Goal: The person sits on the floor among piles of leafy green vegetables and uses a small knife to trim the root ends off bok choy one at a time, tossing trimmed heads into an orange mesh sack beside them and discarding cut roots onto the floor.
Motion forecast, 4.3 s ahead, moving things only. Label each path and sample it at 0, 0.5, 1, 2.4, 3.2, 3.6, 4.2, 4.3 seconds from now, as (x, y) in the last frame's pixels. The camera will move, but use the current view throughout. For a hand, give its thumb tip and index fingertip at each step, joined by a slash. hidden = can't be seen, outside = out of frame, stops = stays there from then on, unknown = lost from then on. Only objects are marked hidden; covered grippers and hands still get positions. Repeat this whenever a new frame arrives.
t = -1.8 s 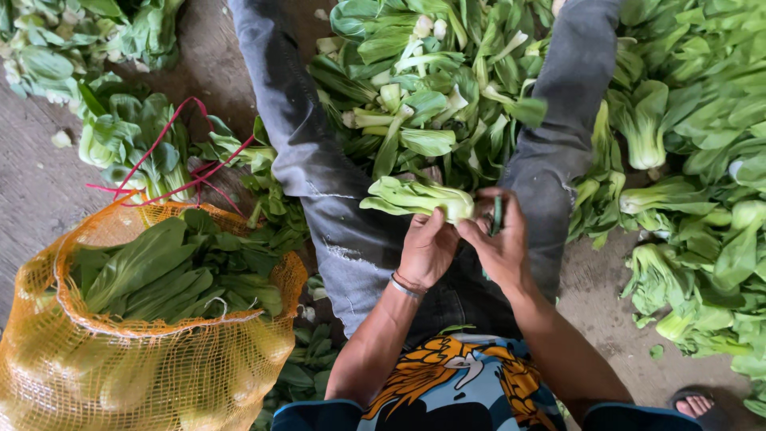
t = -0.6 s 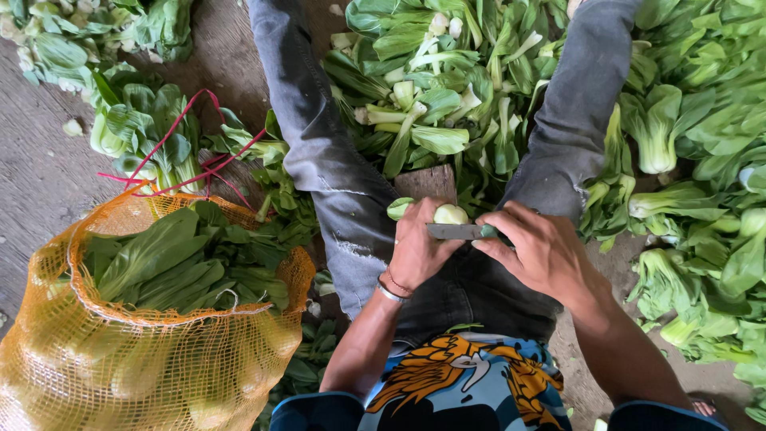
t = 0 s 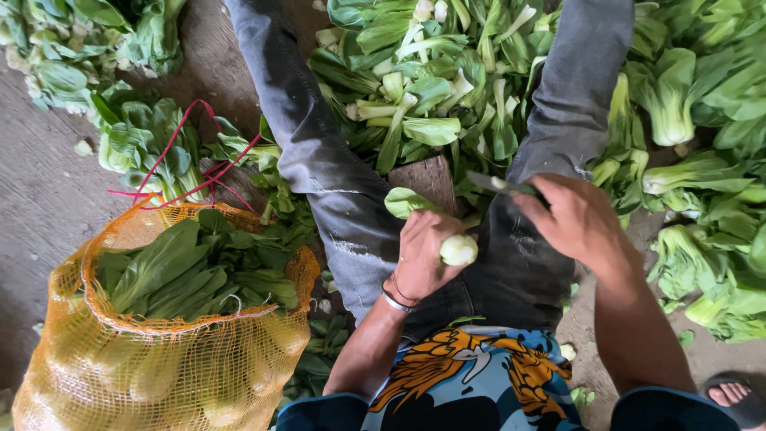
small knife with green handle: (505, 187) (462, 247) (455, 257) outside (542, 129) (535, 154) (496, 163) (476, 187)
small bok choy head: hidden hidden hidden hidden hidden hidden (309, 125) (372, 144)
left hand: (473, 249)/(458, 228) (459, 238)/(448, 218) (461, 246)/(445, 224) (384, 200)/(340, 170) (261, 162)/(246, 149) (277, 152)/(269, 141) (333, 132)/(294, 102) (398, 155)/(359, 120)
right hand: (517, 199)/(523, 192) (470, 255)/(482, 233) (466, 266)/(481, 242) outside (514, 139)/(510, 126) (511, 163)/(508, 151) (499, 171)/(501, 153) (485, 197)/(502, 172)

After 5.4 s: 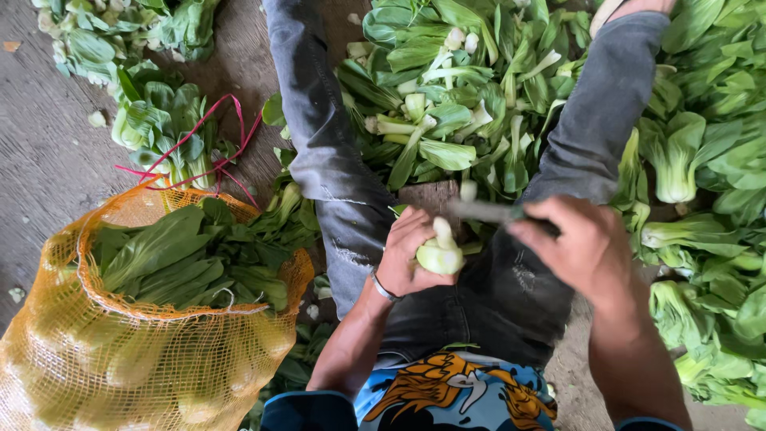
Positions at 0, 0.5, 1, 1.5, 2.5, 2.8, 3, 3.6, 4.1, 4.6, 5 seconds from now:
small knife with green handle: (500, 213) (482, 246) (694, 208) (593, 181) (440, 260) (455, 272) (452, 275) (449, 281) (600, 227) (703, 189) (647, 163)
small bok choy head: (439, 251) (466, 257) hidden hidden hidden hidden hidden hidden hidden hidden hidden
bok choy head with thick root: hidden hidden (298, 191) (274, 177) (426, 232) (425, 251) (435, 254) (427, 257) (471, 248) hidden hidden
left hand: (461, 272)/(448, 235) (475, 271)/(460, 231) (300, 196)/(281, 186) (291, 177)/(258, 171) (444, 245)/(426, 212) (444, 266)/(427, 230) (450, 267)/(436, 234) (448, 271)/(432, 236) (442, 266)/(419, 217) (318, 208)/(297, 193) (336, 215)/(317, 182)
right hand: (509, 231)/(528, 214) (481, 262)/(485, 238) (674, 173)/(682, 158) (573, 179)/(566, 173) (457, 275)/(478, 249) (467, 286)/(487, 259) (466, 292)/(487, 265) (471, 295)/(487, 268) (470, 261)/(475, 228) (693, 153)/(701, 145) (631, 154)/(646, 128)

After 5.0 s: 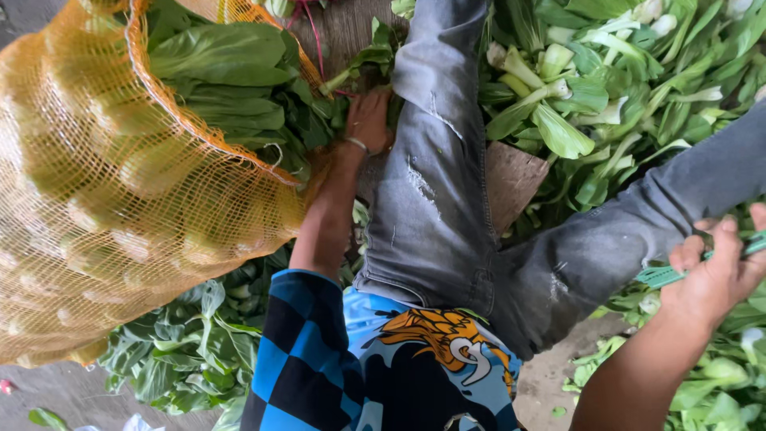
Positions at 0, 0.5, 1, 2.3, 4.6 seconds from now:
small knife with green handle: (730, 249) (732, 237) (748, 225) (558, 213) (666, 208)
bok choy head with pale base: hidden hidden (379, 81) (504, 230) hidden
left hand: (394, 126)/(394, 80) (408, 131)/(421, 106) (386, 92)/(367, 58) (517, 238)/(518, 204) unknown
right hand: (724, 232)/(755, 217) (703, 228)/(731, 213) (717, 221)/(724, 209) (566, 233)/(601, 234) (658, 199)/(635, 191)

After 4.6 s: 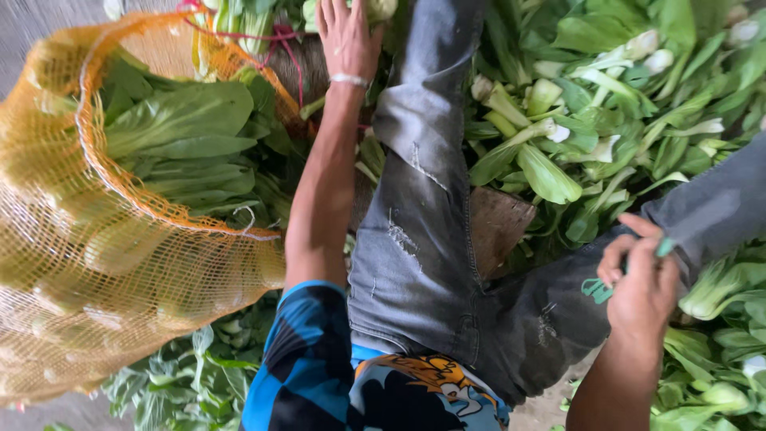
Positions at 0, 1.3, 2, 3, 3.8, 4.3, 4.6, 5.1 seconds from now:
small knife with green handle: (662, 248) (540, 289) (692, 255) (638, 281) (586, 259) (545, 251) (657, 245) (551, 273)
pale green bok choy head: hidden (632, 372) (619, 379) (650, 326) (591, 304) (541, 298) (553, 281) (599, 317)
right hand: (653, 238)/(630, 226) (545, 319)/(595, 309) (680, 275)/(696, 282) (589, 276)/(632, 243) (544, 261)/(581, 222) (530, 259)/(544, 240) (628, 256)/(662, 240) (547, 289)/(587, 276)

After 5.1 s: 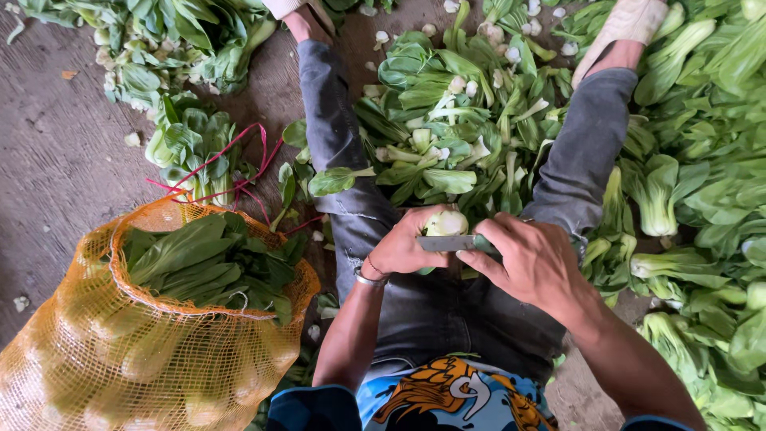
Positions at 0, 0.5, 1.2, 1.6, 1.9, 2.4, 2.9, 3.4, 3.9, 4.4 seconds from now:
small knife with green handle: (461, 243) (508, 195) (496, 214) (491, 222) (510, 234) (513, 247) (492, 262) (493, 273) (494, 284) (620, 253)
pale green bok choy head: (444, 226) (444, 263) (442, 262) (446, 236) (467, 211) (490, 205) (472, 219) (480, 203) (418, 265) hidden
loose bok choy leaf: (335, 181) (335, 181) (335, 181) (355, 170) hidden hidden hidden hidden hidden hidden
left hand: (452, 260)/(457, 232) (442, 287)/(455, 264) (404, 222)/(385, 194) (359, 173)/(351, 159) (408, 173)/(401, 139) (515, 4)/outside outside (361, 155)/(344, 135) (337, 183)/(319, 169) (340, 207)/(323, 198)
right hand: (463, 255)/(485, 233) (512, 211)/(525, 213) (477, 249)/(471, 255) (491, 232)/(486, 244) (508, 232)/(497, 243) (513, 236)/(502, 240) (494, 243)/(484, 248) (495, 234)/(495, 226) (450, 238)/(445, 248) (665, 210)/(651, 197)

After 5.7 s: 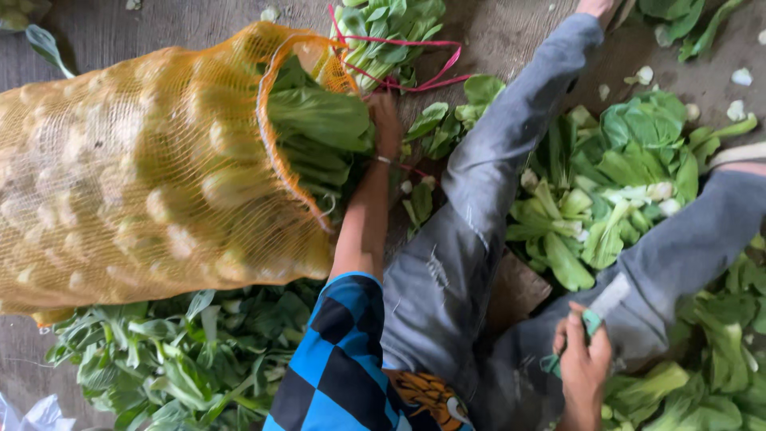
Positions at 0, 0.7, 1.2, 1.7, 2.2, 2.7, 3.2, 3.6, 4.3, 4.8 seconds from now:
small knife with green handle: (598, 311) (553, 297) (548, 303) (574, 304) (549, 317) (684, 407) outside (721, 401) (610, 353) (597, 336)
large leafy bok choy head: hidden (392, 53) (420, 88) (457, 195) (525, 268) (624, 310) (717, 356) (619, 327) (589, 290) (583, 278)
thin dark-leaved bok choy: hidden hidden hidden hidden (494, 237) (493, 272) (498, 277) (520, 323) stops
red plastic string: (401, 66) (402, 83) (405, 101) (417, 100) (419, 76) stops
left hand: (393, 96)/(382, 84) (377, 72)/(357, 66) (447, 111)/(425, 105) (471, 216)/(484, 223) (527, 292)/(516, 276) (499, 302)/(482, 270) (493, 277)/(478, 248) (602, 345)/(663, 270) (575, 321)/(610, 276) (580, 315)/(598, 274)
right hand: (572, 316)/(569, 305) (534, 296)/(530, 292) (524, 305)/(525, 297) (538, 303)/(543, 295) (518, 315)/(535, 306) (639, 369)/(635, 368) outside (645, 366)/(682, 369) (607, 376)/(651, 383) (591, 358)/(631, 367)

